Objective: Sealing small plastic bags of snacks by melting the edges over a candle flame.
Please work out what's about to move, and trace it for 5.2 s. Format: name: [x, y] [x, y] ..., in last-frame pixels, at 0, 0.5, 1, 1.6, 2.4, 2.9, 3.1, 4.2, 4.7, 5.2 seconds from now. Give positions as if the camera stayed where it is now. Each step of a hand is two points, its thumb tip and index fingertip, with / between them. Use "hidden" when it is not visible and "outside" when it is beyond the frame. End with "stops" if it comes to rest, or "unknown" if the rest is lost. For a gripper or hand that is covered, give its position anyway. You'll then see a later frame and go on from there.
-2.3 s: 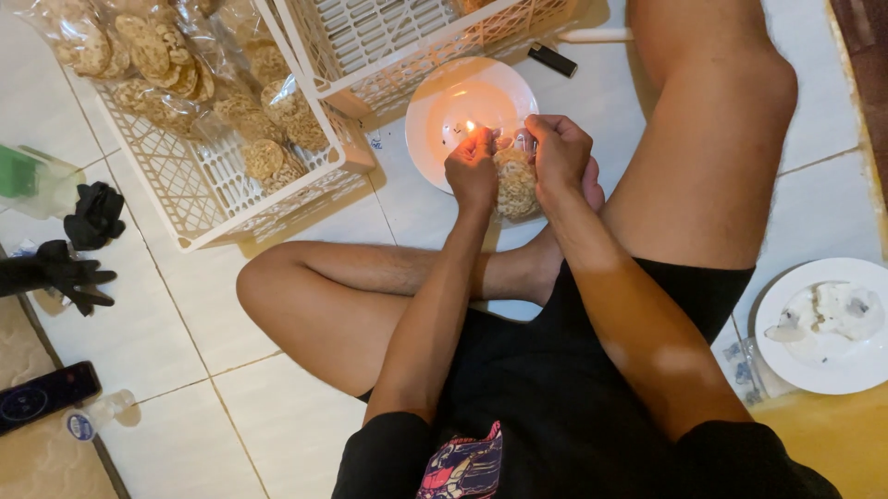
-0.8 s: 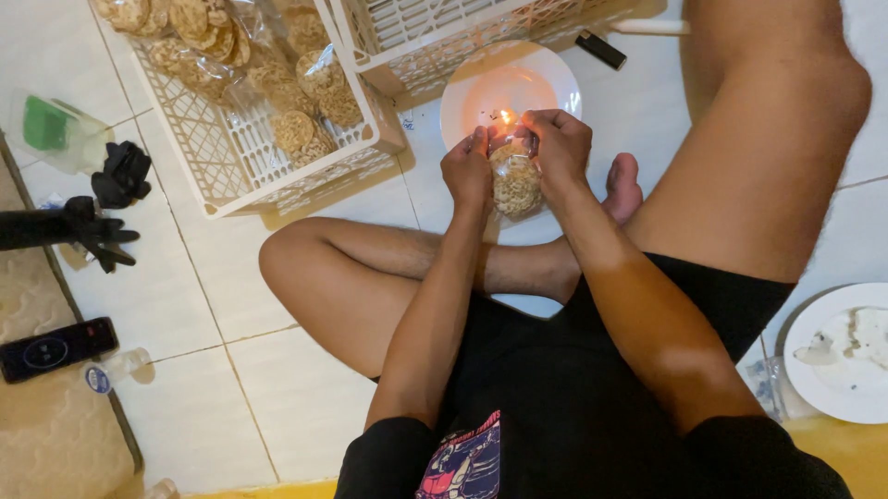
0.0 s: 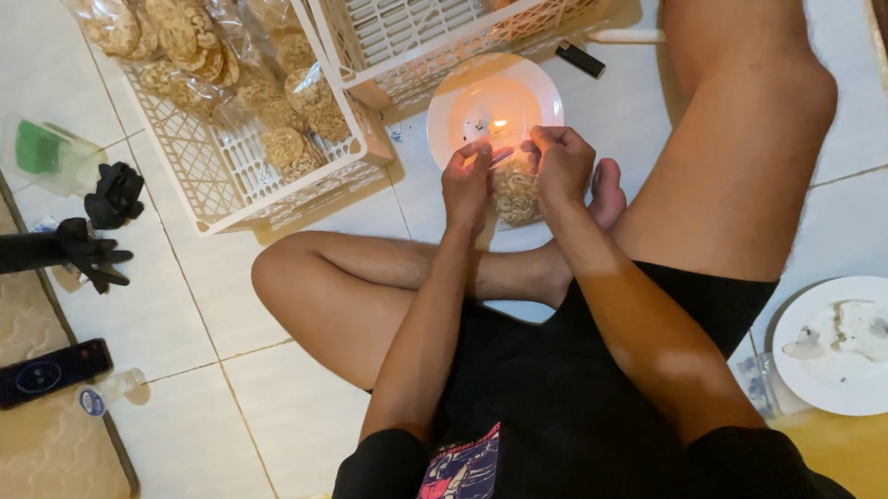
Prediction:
clear plastic bag of round crackers: [516, 189] [521, 188] [522, 182] [497, 184] [455, 218] [448, 227] [444, 215] outside outside outside
left hand: [484, 147]/[486, 148] [498, 139]/[500, 147] [497, 135]/[501, 142] [464, 141]/[467, 145] [420, 184]/[427, 179] [399, 198]/[409, 193] [381, 180]/[393, 177] [451, 17]/outside outside outside
right hand: [539, 129]/[537, 136] [557, 135]/[554, 139] [556, 131]/[553, 139] [521, 129]/[519, 136] [464, 190]/[475, 154] [478, 190]/[476, 166] [473, 213]/[480, 170] outside unknown

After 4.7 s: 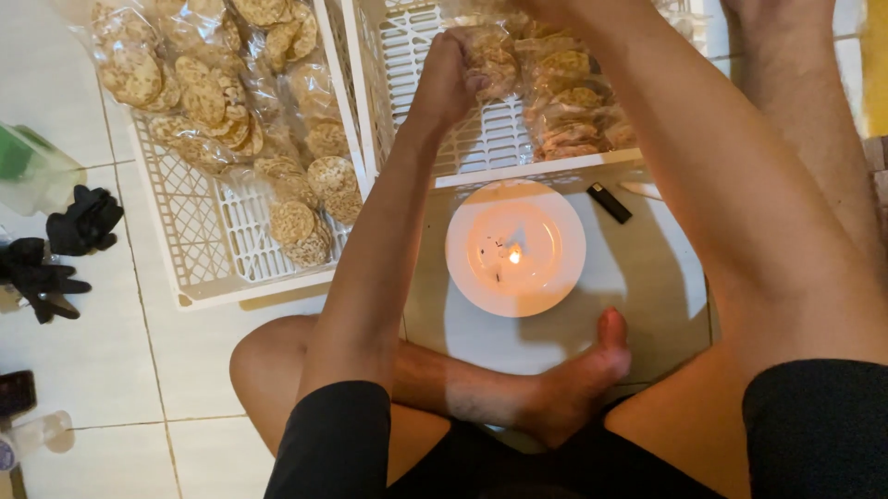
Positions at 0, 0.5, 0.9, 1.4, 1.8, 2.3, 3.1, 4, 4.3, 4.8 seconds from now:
clear plastic bag of round crackers: [488, 61] [492, 59] [506, 58] [497, 69] [502, 67] [508, 41] stops
clear plastic bag of round crackers: [298, 230] [298, 230] [298, 230] [298, 230] [298, 230] [298, 230] [224, 241] outside outside outside
left hand: [484, 82]/[470, 64] [500, 96]/[460, 55] [498, 91]/[459, 40] [503, 99]/[463, 26] [516, 104]/[462, 17] [288, 88]/[288, 83] [242, 228]/[221, 224] outside/[343, 455] [280, 494]/[257, 446] [279, 496]/[273, 473]

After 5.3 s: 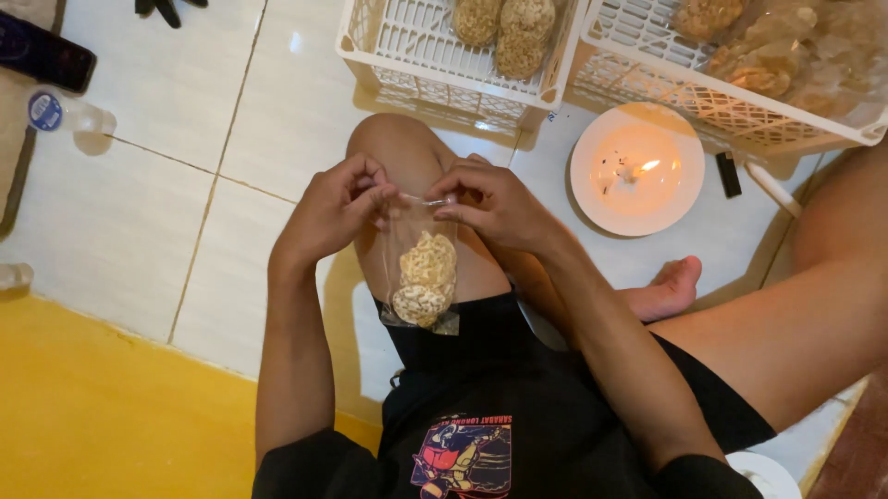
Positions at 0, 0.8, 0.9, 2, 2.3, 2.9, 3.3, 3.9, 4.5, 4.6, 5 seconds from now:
clear plastic bag of round crackers: [423, 270] [459, 240] [467, 243] [437, 277] [430, 262] stops
left hand: [392, 188]/[385, 189] [462, 251]/[446, 219] [466, 240]/[457, 234] [419, 247]/[418, 221] [394, 218]/[391, 209] [372, 178]/[378, 178] [391, 193]/[384, 187] [388, 191]/[385, 181] [385, 195]/[390, 194] [385, 196]/[390, 194] [390, 206]/[395, 202]
right hand: [436, 214]/[434, 199] [477, 277]/[488, 175] [470, 283]/[480, 204] [438, 234]/[441, 216] [440, 233]/[442, 209] [441, 163]/[446, 161] [441, 180]/[448, 177] [439, 180]/[441, 172] [445, 181]/[434, 187] [446, 183]/[435, 189] [446, 187]/[440, 197]

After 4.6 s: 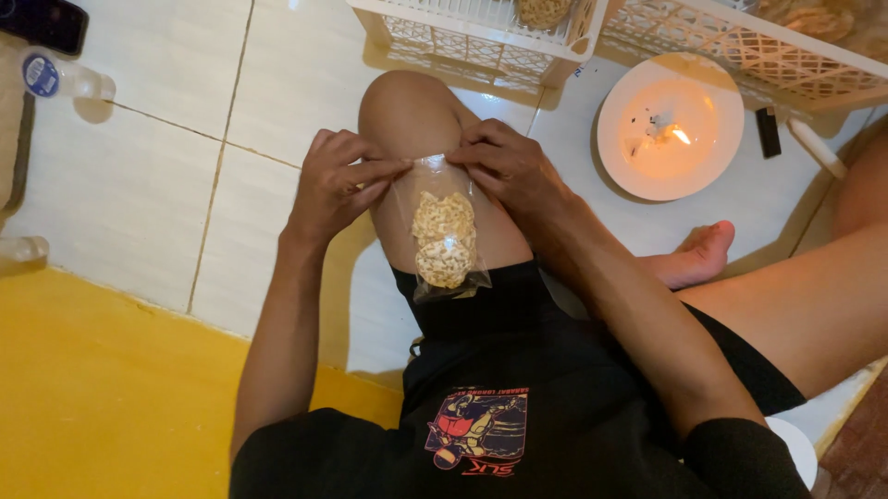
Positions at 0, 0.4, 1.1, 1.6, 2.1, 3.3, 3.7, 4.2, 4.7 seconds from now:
left hand: [397, 168]/[402, 165] [403, 178]/[408, 174] [416, 174]/[413, 163] [413, 175]/[406, 179] [409, 170]/[402, 176] [411, 182]/[411, 179] [416, 190]/[406, 180] [412, 185]/[405, 180] [414, 185]/[408, 187]
right hand: [461, 153]/[449, 159] [462, 157]/[454, 168] [450, 168]/[459, 155] [456, 172]/[455, 158] [424, 173]/[443, 163] [458, 175]/[462, 178] [450, 180]/[463, 174] [452, 177]/[452, 169] [423, 194]/[433, 181]

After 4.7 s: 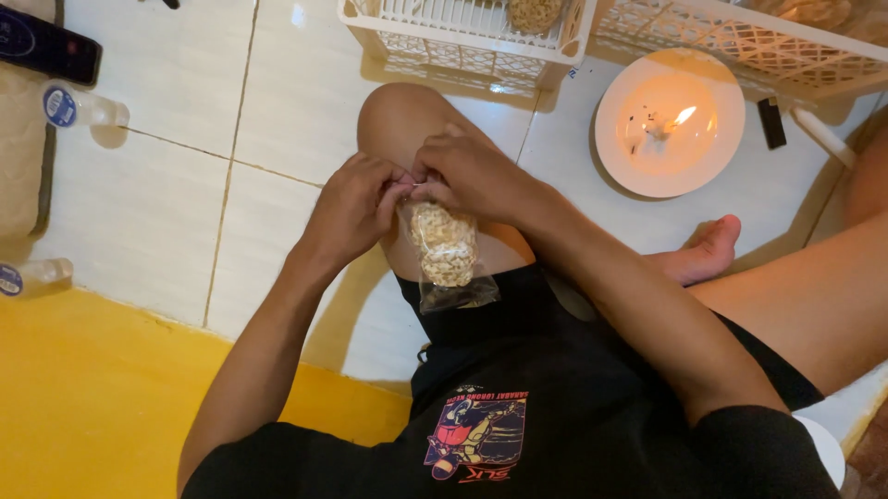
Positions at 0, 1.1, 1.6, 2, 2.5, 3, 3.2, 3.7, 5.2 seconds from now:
clear plastic bag of round crackers: [445, 244] [442, 239] [443, 242] [443, 243] [452, 246] [499, 245] [546, 243] [590, 237] [607, 208]
left hand: [408, 191]/[402, 194] [401, 189]/[390, 188] [395, 187]/[389, 185] [396, 187]/[391, 186] [427, 216]/[419, 187] [515, 197]/[512, 186] [562, 209]/[557, 187] [602, 186]/[600, 182] [606, 150]/[605, 152]
right hand: [417, 199]/[427, 186] [457, 180]/[470, 176] [473, 181]/[469, 172] [457, 199]/[462, 179] [472, 194]/[473, 189] [543, 200]/[541, 200] [589, 201]/[590, 202] [619, 213]/[638, 196] [659, 172]/[654, 172]

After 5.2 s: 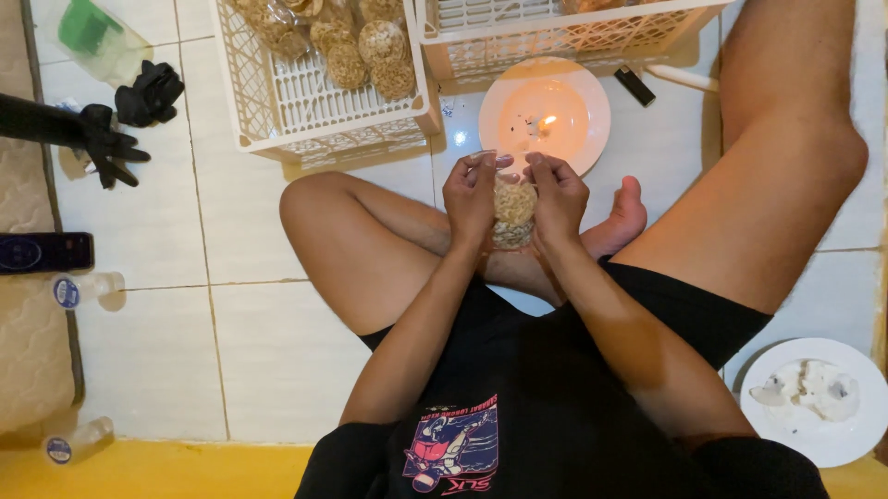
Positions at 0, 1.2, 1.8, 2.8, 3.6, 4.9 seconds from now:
clear plastic bag of round crackers: [512, 205] [512, 200] [515, 193] [513, 193] [511, 191] [519, 183]
left hand: [488, 157]/[490, 159] [494, 154]/[501, 158] [493, 152]/[498, 144] [518, 163]/[508, 153] [499, 154]/[508, 157] [487, 134]/[504, 148]
right hand: [538, 158]/[535, 160] [537, 151]/[534, 155] [547, 150]/[542, 153] [520, 161]/[521, 156] [528, 159]/[537, 146] [549, 146]/[554, 155]

